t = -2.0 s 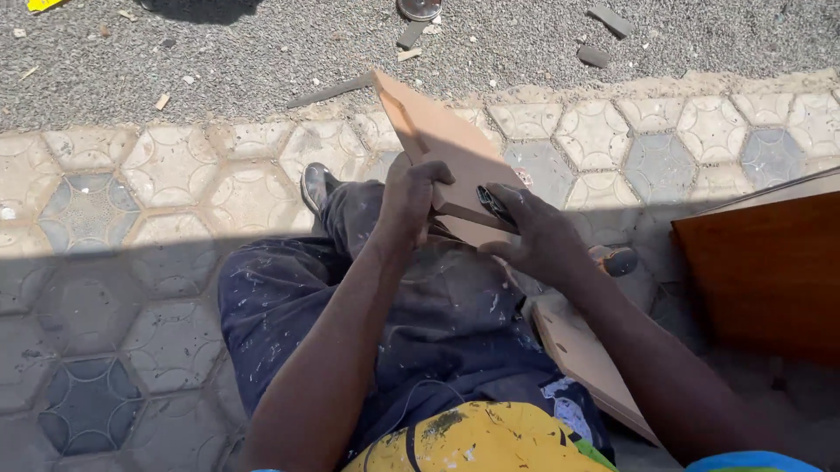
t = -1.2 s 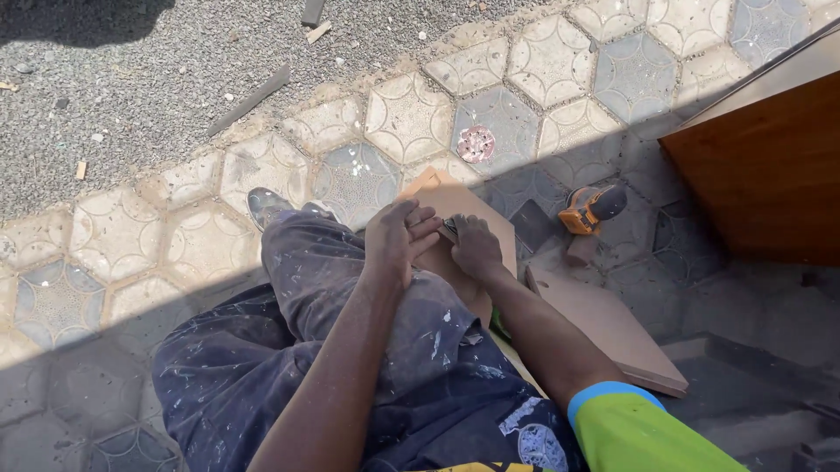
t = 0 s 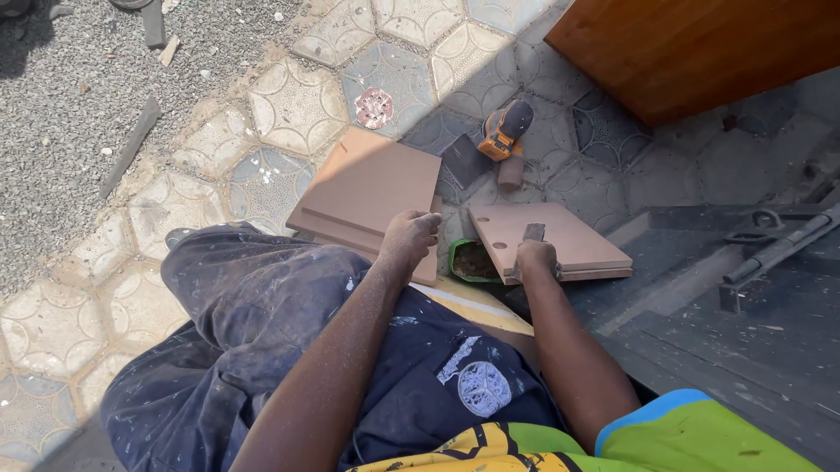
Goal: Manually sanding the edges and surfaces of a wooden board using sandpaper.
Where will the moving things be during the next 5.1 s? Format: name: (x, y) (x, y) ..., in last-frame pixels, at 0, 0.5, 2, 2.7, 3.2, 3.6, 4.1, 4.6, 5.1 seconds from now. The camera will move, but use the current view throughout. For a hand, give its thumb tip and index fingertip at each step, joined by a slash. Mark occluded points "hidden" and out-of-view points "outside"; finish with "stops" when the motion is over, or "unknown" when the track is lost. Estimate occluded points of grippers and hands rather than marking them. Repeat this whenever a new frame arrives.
tan wooden board with notched edge: (549, 236) (553, 224) (75, 325) (196, 339) (168, 378) (176, 359) (195, 380) (175, 402) (152, 405)
folded dark sandpaper: (533, 237) (543, 231) (199, 227) (251, 214) (287, 190) (242, 221) (255, 320) (242, 313) (206, 307)
left hand: (438, 217)/(435, 220) (446, 214)/(439, 216) (67, 348)/(68, 321) (120, 337)/(65, 321) (283, 314)/(241, 266) (195, 266)/(184, 245) (138, 247)/(168, 276) (113, 261)/(148, 287) (62, 266)/(118, 291)
right hand: (522, 240)/(535, 249) (542, 258)/(548, 242) (179, 252)/(225, 223) (228, 230)/(258, 212) (266, 207)/(271, 174) (242, 247)/(238, 203) (248, 355)/(247, 284) (203, 336)/(244, 273) (182, 330)/(208, 264)

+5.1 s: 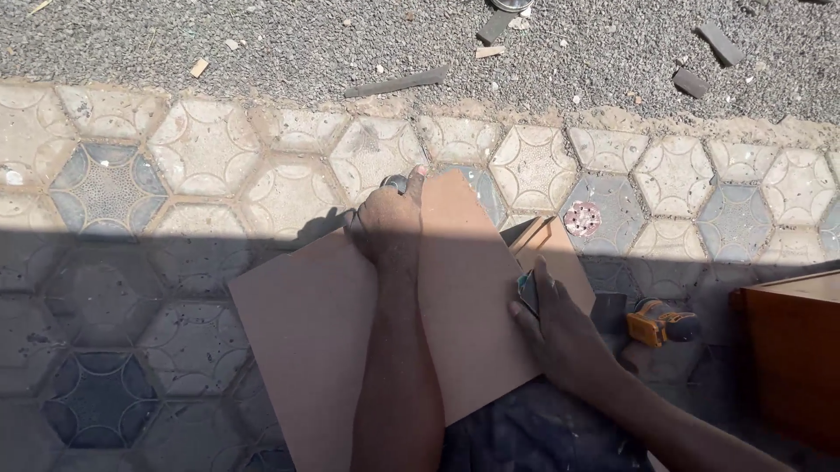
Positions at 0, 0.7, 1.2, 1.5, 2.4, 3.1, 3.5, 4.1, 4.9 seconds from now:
tan wooden board with notched edge: (394, 321) (368, 379) (382, 323) (396, 324) (405, 299) (403, 288) (410, 294) (443, 303) (437, 301)
folded dark sandpaper: (528, 294) (554, 219) (579, 250) (558, 242) (542, 227) (533, 251) (556, 258) (545, 261) (555, 247)
left hand: (426, 164)/(407, 204) (545, 281)/(477, 249) (526, 288)/(502, 225) (530, 289)/(488, 249) (524, 257)/(476, 217) (508, 249)/(462, 213) (515, 256)/(471, 221) (526, 270)/(483, 245) (537, 270)/(488, 228)
right hand: (514, 299)/(539, 261) (532, 242)/(519, 161) (593, 277)/(532, 204) (503, 322)/(509, 224) (564, 258)/(517, 209) (526, 269)/(512, 228) (546, 264)/(535, 235) (555, 237)/(536, 241) (551, 258)/(556, 226)

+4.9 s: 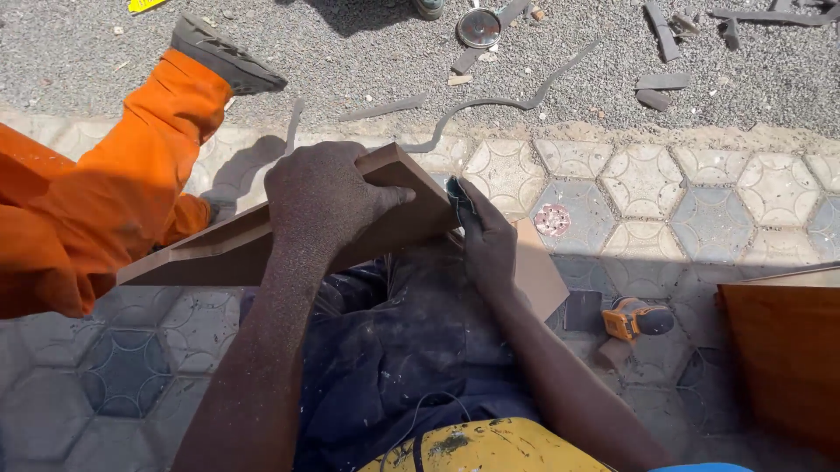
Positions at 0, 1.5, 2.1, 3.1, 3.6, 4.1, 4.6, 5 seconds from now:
tan wooden board with notched edge: (315, 229) (307, 226) (303, 228) (293, 232) (305, 225) (315, 221) (306, 222) (296, 220)
folded dark sandpaper: (459, 201) (457, 223) (452, 220) (413, 190) (448, 195) (476, 204) (457, 216) (456, 217)
left hand: (400, 200)/(364, 172) (389, 195)/(360, 176) (385, 200)/(350, 181) (393, 214)/(371, 192) (395, 201)/(382, 184) (395, 197)/(361, 174) stops
right hand: (458, 211)/(457, 181) (466, 236)/(455, 216) (457, 232)/(447, 215) (415, 222)/(418, 169) (451, 201)/(439, 195) (482, 212)/(482, 192) (460, 224)/(458, 211) (459, 221)/(453, 215)

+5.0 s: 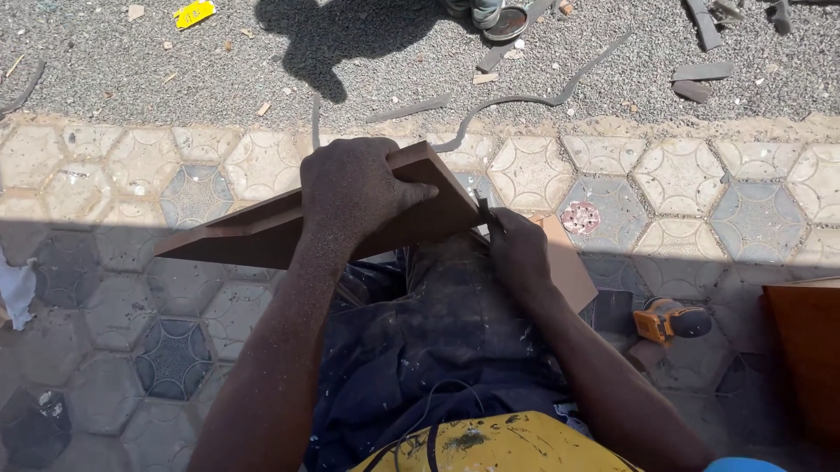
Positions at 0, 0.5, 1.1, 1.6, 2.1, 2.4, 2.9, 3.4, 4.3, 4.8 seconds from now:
tan wooden board with notched edge: (328, 220) (346, 224) (331, 229) (325, 233) (331, 231) (325, 235) (325, 232) (327, 235) (341, 229) (335, 230)
folded dark sandpaper: (487, 216) (502, 227) (465, 209) (469, 202) (473, 204) (462, 185) (456, 184) (455, 195) (472, 210) (463, 198)
left hand: (423, 192)/(393, 172) (421, 197)/(386, 180) (417, 209)/(396, 189) (432, 213)/(416, 187) (440, 211)/(420, 189) (435, 212)/(418, 187) (436, 211)/(418, 187) (432, 212)/(416, 190) (428, 199)/(396, 181) (419, 206)/(390, 188)
right hand: (490, 220)/(485, 215) (498, 240)/(499, 218) (469, 228)/(467, 202) (476, 216)/(469, 190) (481, 216)/(467, 189) (479, 205)/(459, 182) (480, 215)/(459, 178) (469, 223)/(453, 184) (476, 225)/(473, 201) (474, 205)/(446, 201)

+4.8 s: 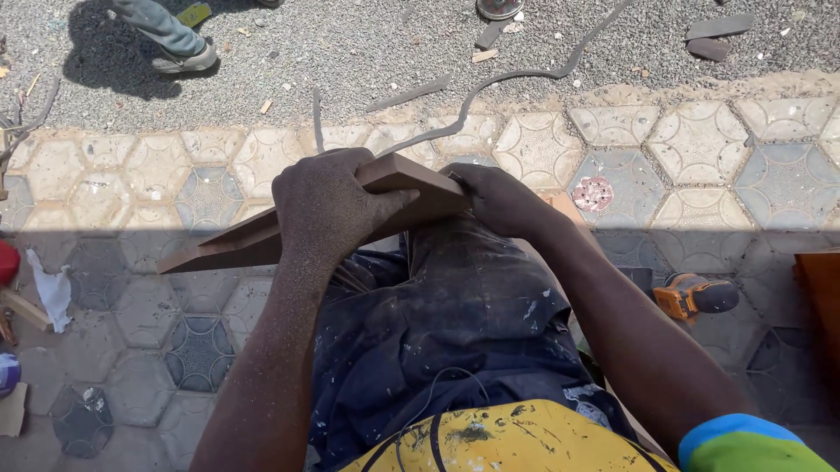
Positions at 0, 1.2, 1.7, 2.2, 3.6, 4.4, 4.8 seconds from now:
tan wooden board with notched edge: (322, 220) (334, 207) (337, 190) (343, 196) (335, 206) (342, 197) (350, 187)
folded dark sandpaper: (455, 181) (493, 199) (498, 191) (488, 193) (523, 212) (517, 206) (525, 215)
left hand: (406, 191)/(376, 174) (418, 171)/(385, 152) (442, 144)/(393, 120) (439, 48)/(399, 119) (450, 121)/(388, 94) (420, 68)/(374, 110) (412, 69)/(366, 95)
right hand: (467, 187)/(439, 185) (496, 216)/(494, 201) (496, 209)/(496, 175) (476, 208)/(489, 156) (486, 181)/(479, 197) (503, 187)/(490, 166) (531, 190)/(511, 204)

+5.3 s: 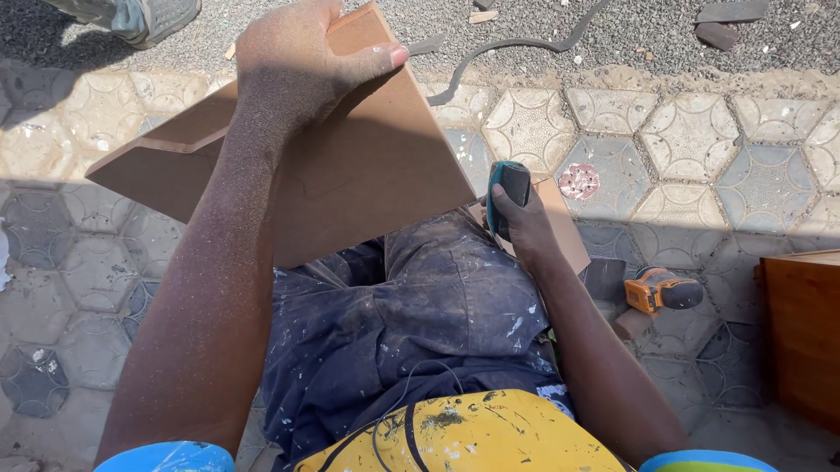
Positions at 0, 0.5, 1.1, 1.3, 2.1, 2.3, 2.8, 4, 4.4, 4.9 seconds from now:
tan wooden board with notched edge: (312, 151) (314, 150) (300, 157) (307, 153) (306, 153) (293, 160) (291, 169) (303, 177) (318, 79) (251, 172)
folded dark sandpaper: (508, 194) (490, 185) (481, 169) (491, 188) outside (458, 130) outside (361, 5) (471, 91) (375, 128)
left hand: (401, 53)/(348, 39) (406, 85)/(343, 44) (413, 88)/(350, 49) (414, 87)/(353, 47) (410, 97)/(361, 37) (416, 96)/(345, 35) (374, 73)/(322, 32) (355, 109)/(299, 100) (228, 108)/(233, 120) (109, 188)/(97, 164)
right hand: (496, 189)/(498, 183) (475, 190)/(473, 190) (464, 175)/(456, 166) (475, 191)/(471, 189) outside/(332, 1) (443, 138)/(432, 158) outside/(342, 0) (357, 1)/outside (463, 86)/(480, 74) (347, 124)/(360, 104)

